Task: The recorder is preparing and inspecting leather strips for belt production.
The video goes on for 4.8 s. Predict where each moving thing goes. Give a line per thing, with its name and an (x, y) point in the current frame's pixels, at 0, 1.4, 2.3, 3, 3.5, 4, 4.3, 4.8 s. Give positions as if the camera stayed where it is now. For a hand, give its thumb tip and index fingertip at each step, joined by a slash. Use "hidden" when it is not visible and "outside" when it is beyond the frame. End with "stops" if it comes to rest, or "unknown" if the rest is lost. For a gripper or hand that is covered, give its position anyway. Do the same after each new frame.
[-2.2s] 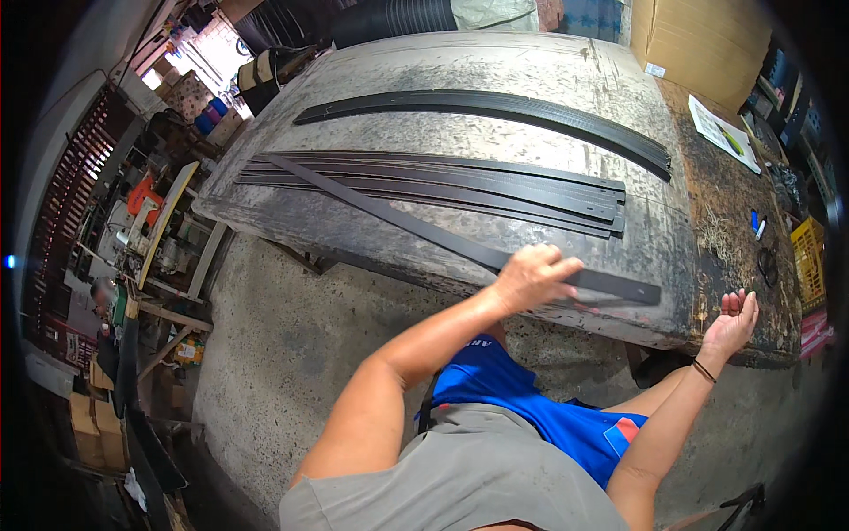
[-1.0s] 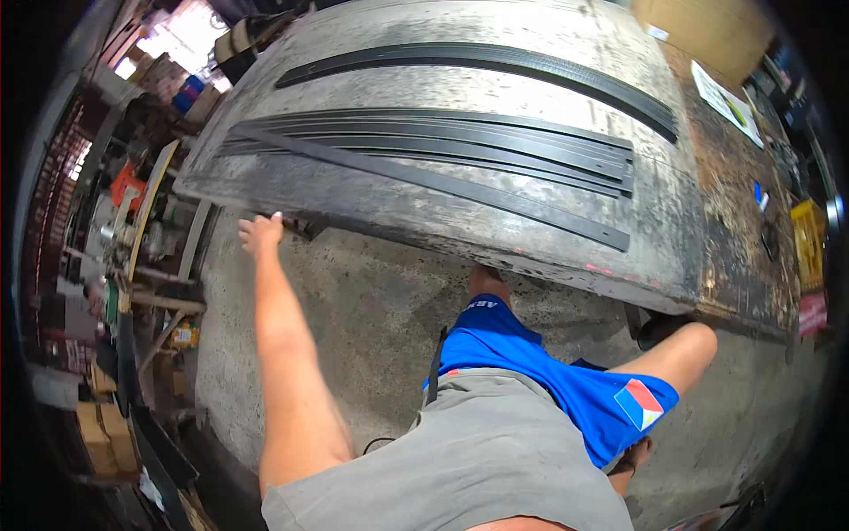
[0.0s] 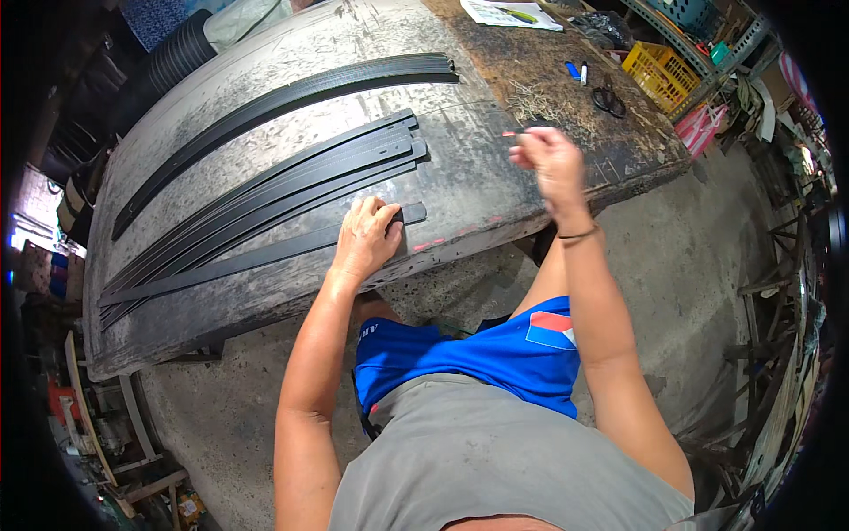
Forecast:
small green edge-trimming tool: (515, 134) (425, 202) (447, 171) (424, 187) (416, 197) stops
right hand: (524, 138)/(521, 137) (433, 203)/(440, 197) (452, 173)/(453, 175) (430, 189)/(437, 191) (426, 198)/(430, 198) stops

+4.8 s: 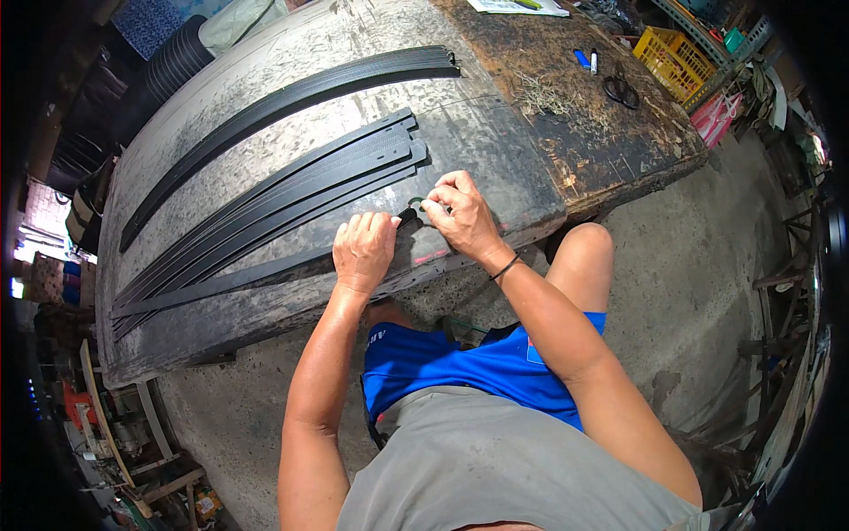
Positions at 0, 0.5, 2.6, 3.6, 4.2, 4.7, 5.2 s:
long black leather belt strip: (257, 272) (257, 272) (260, 262) (259, 262) (259, 263) (260, 263) (264, 293)
small green edge-trimming tool: (417, 204) (415, 205) (422, 215) (421, 215) (423, 201) (436, 183) (427, 202)
left hand: (397, 222)/(386, 224) (395, 222)/(386, 221) (405, 233)/(392, 224) (405, 233)/(392, 225) (404, 235)/(395, 221) (403, 235)/(408, 213) (401, 226)/(393, 217)
right hand: (427, 206)/(432, 203) (426, 205)/(431, 202) (432, 214)/(436, 209) (430, 214)/(434, 208) (432, 204)/(437, 201) (443, 186)/(448, 189) (437, 204)/(441, 201)

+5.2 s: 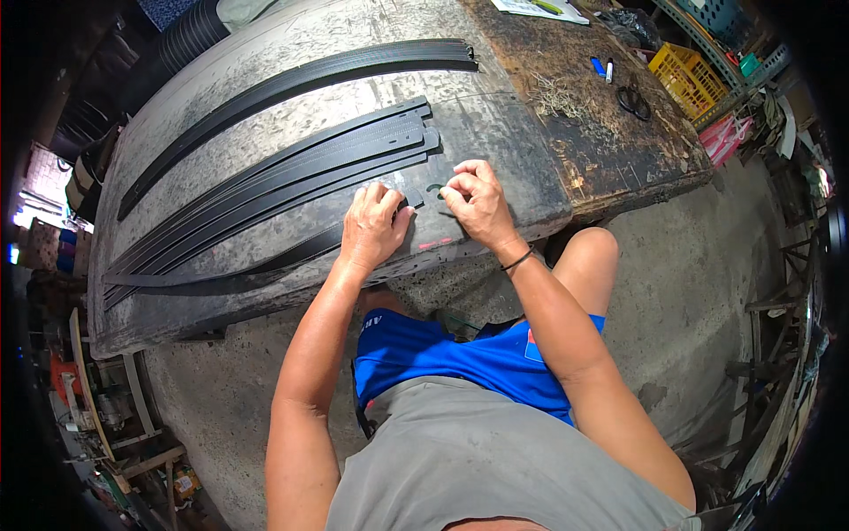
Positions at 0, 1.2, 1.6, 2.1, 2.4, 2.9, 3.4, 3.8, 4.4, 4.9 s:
small green edge-trimming tool: (435, 190) (428, 200) (427, 200) (427, 201) (427, 201) (446, 172) (450, 169) (456, 166) (436, 181) (428, 201)
left hand: (407, 211)/(399, 202) (404, 213)/(400, 199) (405, 213)/(401, 199) (405, 213)/(401, 199) (408, 215)/(401, 198) (429, 242)/(419, 200) (416, 230)/(410, 204) (402, 214)/(395, 187) (407, 213)/(399, 192) (409, 213)/(400, 192)
right hand: (445, 192)/(450, 190) (437, 200)/(442, 195) (437, 201)/(442, 196) (437, 201)/(441, 196) (437, 202)/(442, 195) (453, 176)/(457, 178) (456, 172)/(461, 177) (461, 169)/(464, 174) (450, 180)/(455, 182) (438, 203)/(443, 197)

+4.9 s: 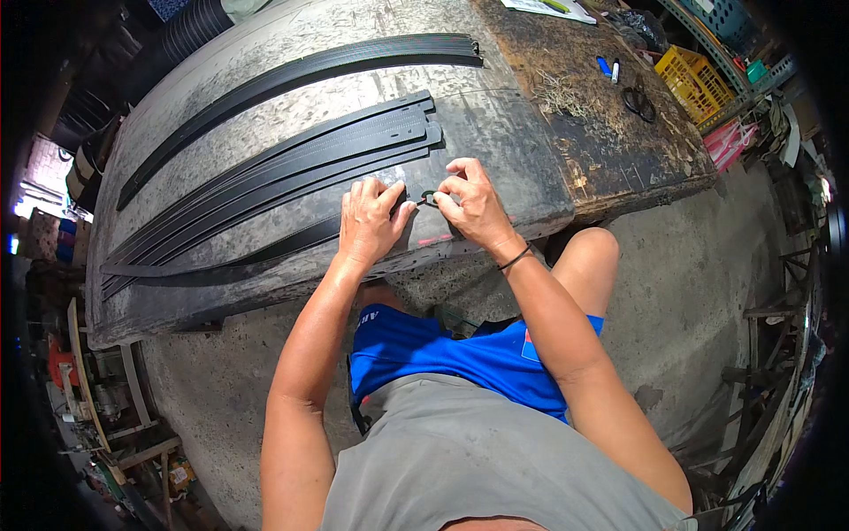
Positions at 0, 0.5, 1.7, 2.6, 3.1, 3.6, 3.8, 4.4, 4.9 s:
long black leather belt strip: (263, 255) (265, 254) (262, 254) (265, 256) (259, 258) (249, 261) (253, 263) (251, 269) (230, 256)
small green edge-trimming tool: (430, 196) (430, 195) (429, 194) (435, 180) (455, 161) (475, 146) (476, 148) (473, 147) (508, 137)
left hand: (410, 208)/(402, 187) (410, 208)/(402, 188) (402, 212)/(408, 200) (412, 218)/(415, 200) (409, 204)/(400, 184) (408, 186)/(394, 160) (425, 203)/(411, 177) (431, 208)/(432, 179) (447, 207)/(442, 189)
right hand: (440, 199)/(444, 193) (441, 195)/(446, 190) (441, 194)/(446, 190) (444, 184)/(449, 184) (459, 165)/(462, 168) (481, 151)/(480, 156) (481, 151)/(481, 157) (481, 149)/(485, 145) (532, 124)/(529, 121)

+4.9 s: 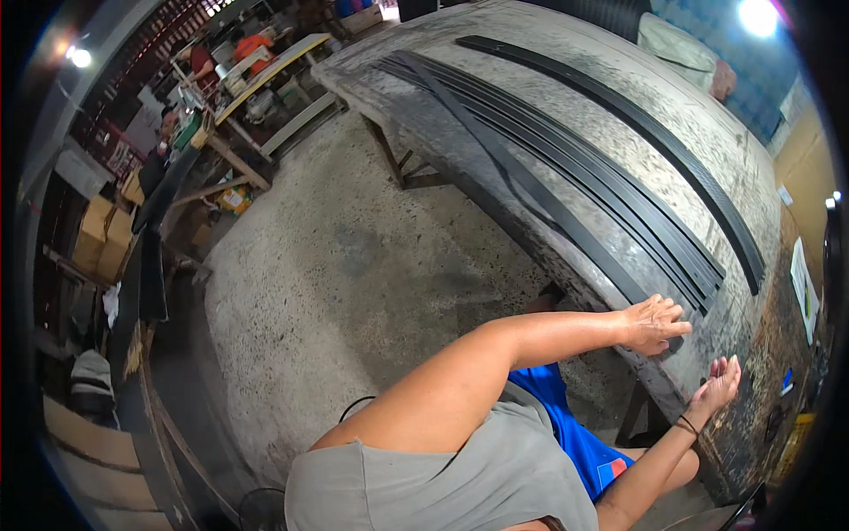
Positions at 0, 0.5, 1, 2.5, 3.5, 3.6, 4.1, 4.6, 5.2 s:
long black leather belt strip: (528, 183) (529, 176) (584, 141) (668, 158) hidden hidden hidden hidden hidden
long black leather belt strip: hidden hidden hidden hidden (560, 255) (583, 267) (616, 276) (664, 343) (705, 397)
small green edge-trimming tool: (723, 353) (736, 370) (747, 387) (743, 398) hidden hidden hidden (748, 380) (681, 500)
left hand: (662, 344)/(674, 332) (624, 282)/(625, 275) (660, 247)/(661, 208) (697, 219)/(699, 210) (638, 338)/(643, 298) (662, 385)/(676, 346) (672, 391)/(690, 364) (603, 294)/(637, 270) (636, 316)/(657, 299)
right hand: (734, 360)/(732, 356) (744, 373)/(743, 369) (746, 388)/(745, 383) (746, 405)/(747, 401) (752, 412)/(751, 407) (752, 423)/(752, 418) (746, 427)/(751, 422) (745, 391)/(744, 392) (681, 506)/(677, 505)

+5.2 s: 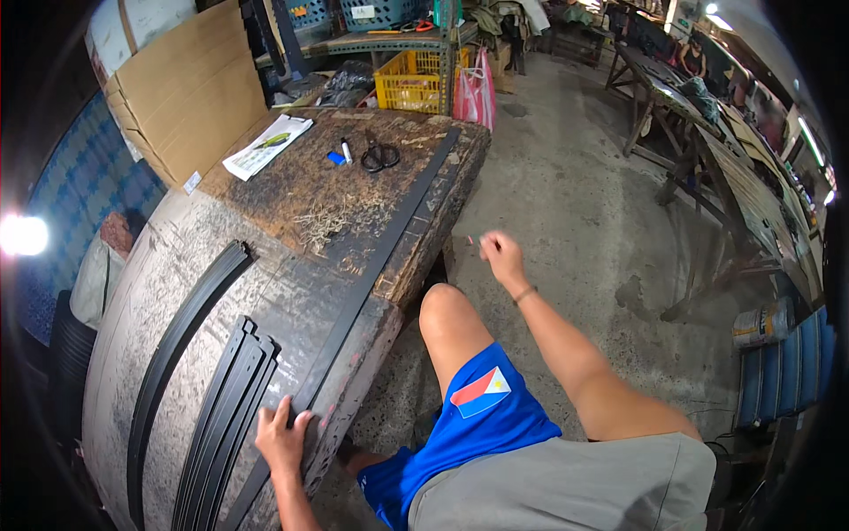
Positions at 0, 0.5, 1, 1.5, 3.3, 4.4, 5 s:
long black leather belt strip: (361, 289) (351, 302) (341, 315) (338, 312) (339, 313) (350, 293) (344, 307)
small green edge-trimming tool: (475, 243) hidden hidden hidden (304, 392) (368, 240) (332, 264)
left hand: (307, 417)/(283, 399) (301, 384)/(286, 368) (289, 436)/(274, 424) (302, 413)/(285, 402) (296, 405)/(292, 404) (270, 226)/(268, 198) (290, 414)/(283, 399)
right hand: (481, 240)/(482, 244) (533, 336)/(531, 339) (534, 332)/(532, 331) (572, 316)/(569, 324) (310, 388)/(311, 382) (376, 234)/(376, 239) (338, 258)/(337, 261)

